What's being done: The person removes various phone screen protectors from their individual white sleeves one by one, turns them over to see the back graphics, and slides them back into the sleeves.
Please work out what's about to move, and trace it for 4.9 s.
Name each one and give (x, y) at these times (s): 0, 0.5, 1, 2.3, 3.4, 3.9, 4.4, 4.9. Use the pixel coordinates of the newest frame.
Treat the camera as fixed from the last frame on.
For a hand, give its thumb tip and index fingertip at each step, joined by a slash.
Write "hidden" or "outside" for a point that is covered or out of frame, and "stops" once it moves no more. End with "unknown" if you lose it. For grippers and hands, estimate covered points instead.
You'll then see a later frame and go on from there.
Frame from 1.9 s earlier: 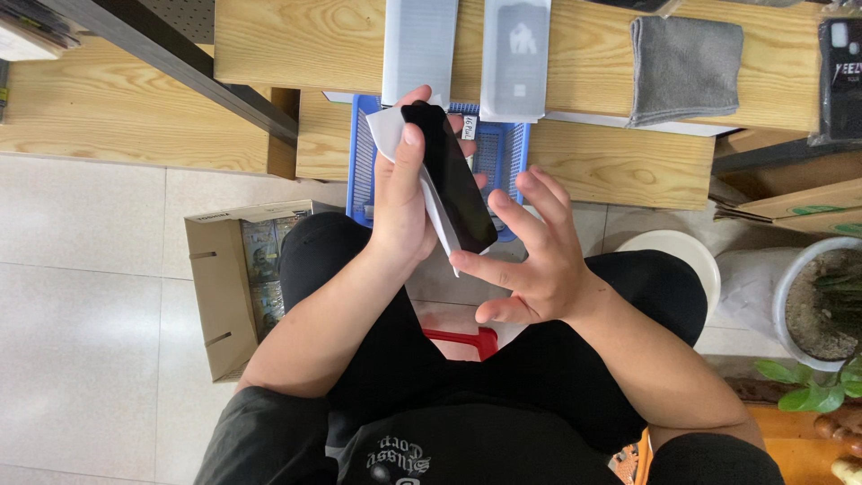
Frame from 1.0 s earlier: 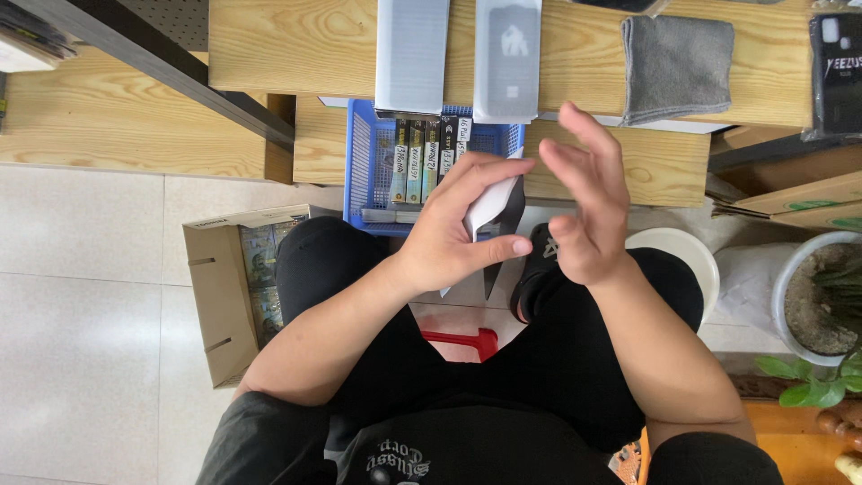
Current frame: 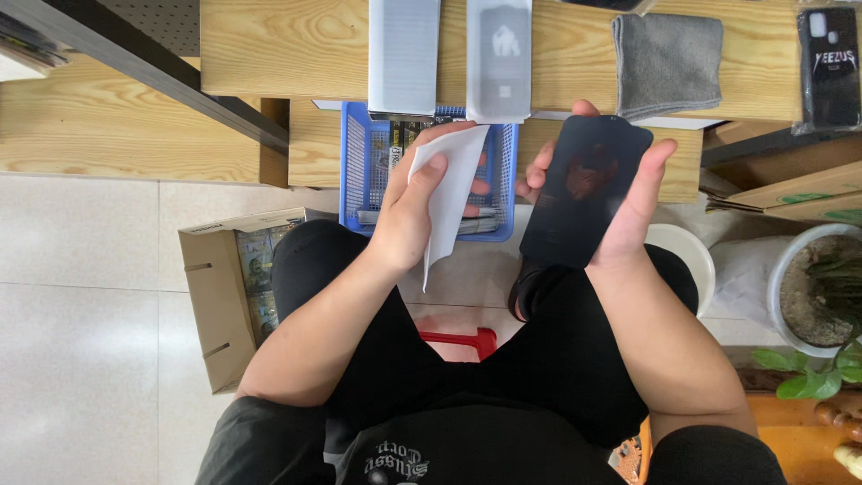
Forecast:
black glass screen protector: (585, 191) (577, 195) (570, 190) (608, 160) hidden hidden hidden hidden
white translucent sleeve: (451, 195) (470, 191) (472, 194) (492, 181) (504, 236) (503, 236) (468, 192) (501, 175)
left hand: (439, 159)/(471, 127) (454, 150)/(470, 177) (468, 163)/(463, 165) (472, 188)/(487, 176) (509, 201)/(510, 202) (508, 192)/(508, 197) (435, 148)/(440, 172) (484, 166)/(476, 178)
right hand: (675, 150)/(578, 104) (657, 165)/(566, 114) (644, 141)/(558, 112) (714, 146)/(691, 85) (522, 196)/(516, 173) (515, 198)/(513, 193) (453, 264)/(447, 261) (469, 220)/(459, 227)

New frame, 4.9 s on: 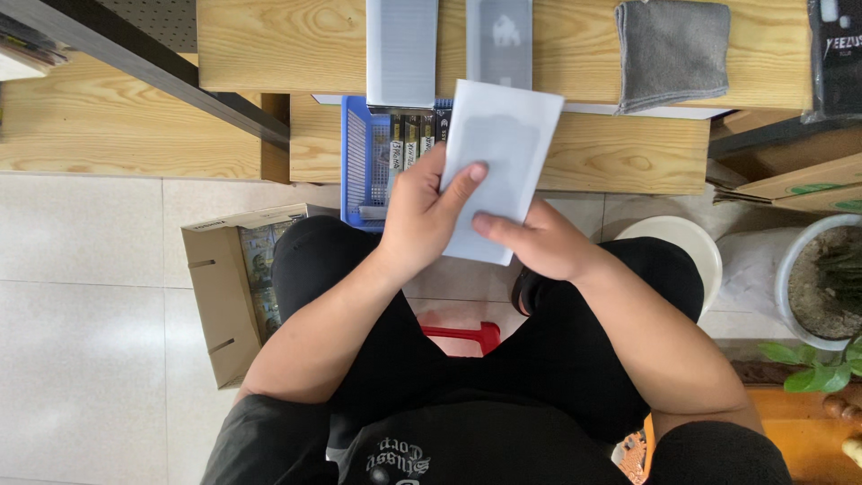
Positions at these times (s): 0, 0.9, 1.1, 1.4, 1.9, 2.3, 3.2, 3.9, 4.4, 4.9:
white translucent sleeve: (496, 168) (481, 235) (462, 196) (449, 184) (405, 61) (400, 39) (402, 27) stops
white translucent sleeve: (500, 44) (500, 44) (500, 44) (500, 44) (500, 44) (500, 44) (507, 46) (459, 149) (473, 185) (458, 175)
left hand: (483, 160)/(475, 171) (492, 174)/(480, 196) (445, 121)/(456, 146) (380, 94)/(398, 80) (374, 53)/(379, 37) (396, 44)/(373, 19) (436, 70)/(382, 20) (444, 93)/(515, 95) (460, 139)/(535, 161) (442, 133)/(516, 149)
right hand: (468, 214)/(459, 221) (539, 140)/(520, 166) (464, 206)/(474, 226) (454, 201)/(453, 218) (501, 144)/(493, 158) (510, 78)/(540, 55) (516, 78)/(517, 91) (472, 194)/(468, 204) (445, 225)/(455, 219) (481, 205)/(481, 207)

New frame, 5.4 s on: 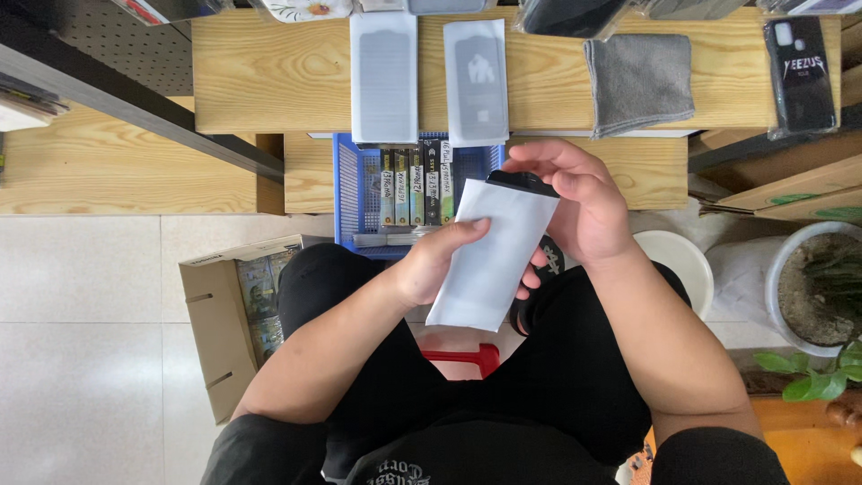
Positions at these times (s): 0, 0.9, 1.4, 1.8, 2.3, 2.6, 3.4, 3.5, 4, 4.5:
black screen protector with gorilla graphic: (501, 237) (542, 204) (544, 181) (489, 231) (463, 222) (462, 219) (423, 195) (416, 191) (448, 212) (458, 219)
white translucent sleeve: (489, 255) (500, 286) (498, 288) (481, 255) (454, 234) (451, 230) (411, 205) (404, 200) (435, 222) (443, 226)
left hand: (488, 214)/(542, 248) (492, 255)/(550, 304) (479, 216)/(560, 234) (453, 191)/(536, 240) (425, 175)/(497, 200) (423, 174)/(490, 182) (375, 147)/(446, 150) (358, 136)/(434, 136) (409, 159)/(478, 160) (432, 173)/(491, 174)
right hand: (559, 180)/(520, 154) (624, 166)/(569, 96) (621, 114)/(574, 92) (539, 163)/(500, 144) (501, 192)/(499, 123) (496, 221)/(486, 132) (431, 306)/(397, 247) (426, 317)/(394, 260) (455, 274)/(421, 215) (491, 235)/(478, 150)

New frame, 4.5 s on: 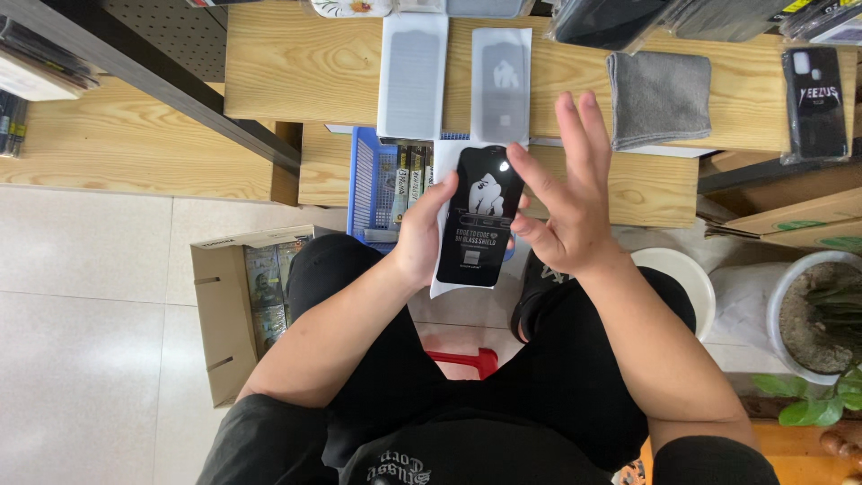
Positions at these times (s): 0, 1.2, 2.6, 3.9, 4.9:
black screen protector with gorilla graphic: (480, 216) (487, 227) (494, 238) (426, 166) (418, 163)
white translucent sleeve: (467, 220) (473, 230) (472, 231) (417, 174) (410, 175)
left hand: (459, 169)/(514, 175) (468, 175)/(525, 210) (475, 194)/(523, 218) (370, 121)/(450, 113) (355, 131)/(381, 85)
right hand: (514, 232)/(507, 149) (533, 224)/(512, 152) (519, 240)/(499, 168) (484, 268)/(463, 185) (482, 294)/(446, 231)

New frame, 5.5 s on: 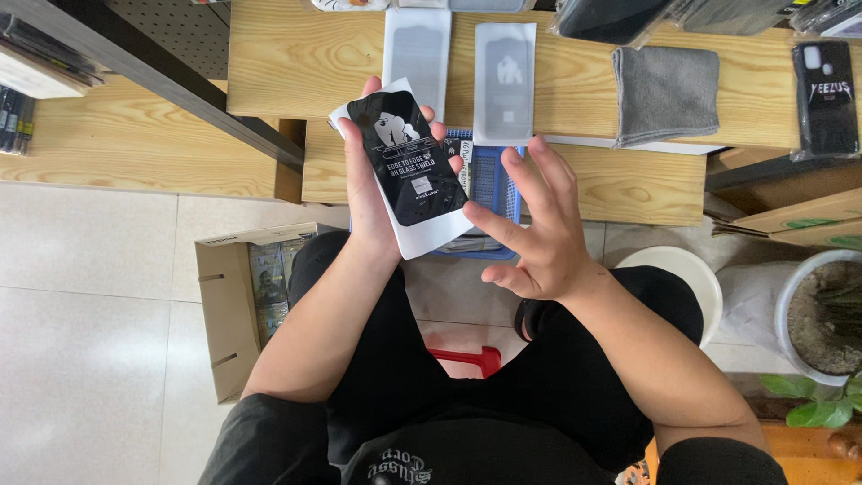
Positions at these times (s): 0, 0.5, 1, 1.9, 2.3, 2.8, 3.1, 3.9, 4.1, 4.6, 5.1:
black screen protector with gorilla graphic: (408, 156) (432, 167) (481, 209) (503, 208) (538, 197) (567, 189) (567, 189) (567, 186) (567, 185) (566, 190) (588, 174)
white translucent sleeve: (401, 170) (415, 189) (456, 209) (485, 187) (472, 200) (469, 188) (475, 188) (482, 191) (481, 191) (477, 201) (486, 181)
left hand: (340, 120)/(374, 82) (379, 126)/(401, 94) (468, 175)/(482, 129) (532, 224)/(487, 123) (470, 182)/(467, 115) (462, 158)/(472, 158) (471, 162)/(477, 169) (484, 172)/(475, 168) (484, 171)/(474, 165) (479, 164)/(472, 176) (487, 180)/(458, 202)
right hand: (494, 282)/(465, 211) (485, 307)/(446, 238) (509, 272)/(468, 209) (509, 192)/(508, 132) (583, 152)/(527, 121) (634, 151)/(558, 116) (631, 151)/(558, 114) (637, 136)/(556, 109) (639, 134)/(556, 110) (633, 152)/(555, 114) (649, 172)/(647, 84)

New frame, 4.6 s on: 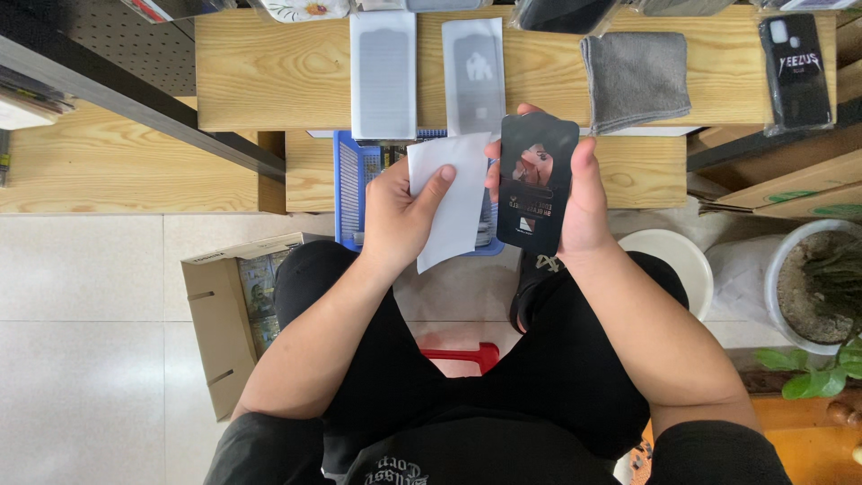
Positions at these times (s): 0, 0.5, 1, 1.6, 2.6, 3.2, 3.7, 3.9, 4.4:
black screen protector with gorilla graphic: (536, 183) (555, 167) (560, 142) hidden hidden hidden hidden hidden hidden
white translucent sleeve: (450, 201) (457, 180) (470, 186) (468, 219) (447, 199) (475, 178) (477, 219) (461, 231) (456, 230)
left hand: (448, 164)/(443, 176) (458, 179)/(431, 204) (457, 189)/(465, 182) (480, 188)/(478, 194) (439, 157)/(440, 168) (466, 183)/(468, 177) (479, 197)/(481, 199) (468, 189)/(468, 195) (452, 168)/(465, 190)
right hand: (596, 141)/(520, 109) (610, 161)/(607, 72) (630, 115)/(620, 84) (518, 165)/(486, 150) (442, 266)/(445, 275) (464, 203)/(455, 226) (508, 165)/(501, 178) (476, 190)/(484, 194) (491, 164)/(487, 183)

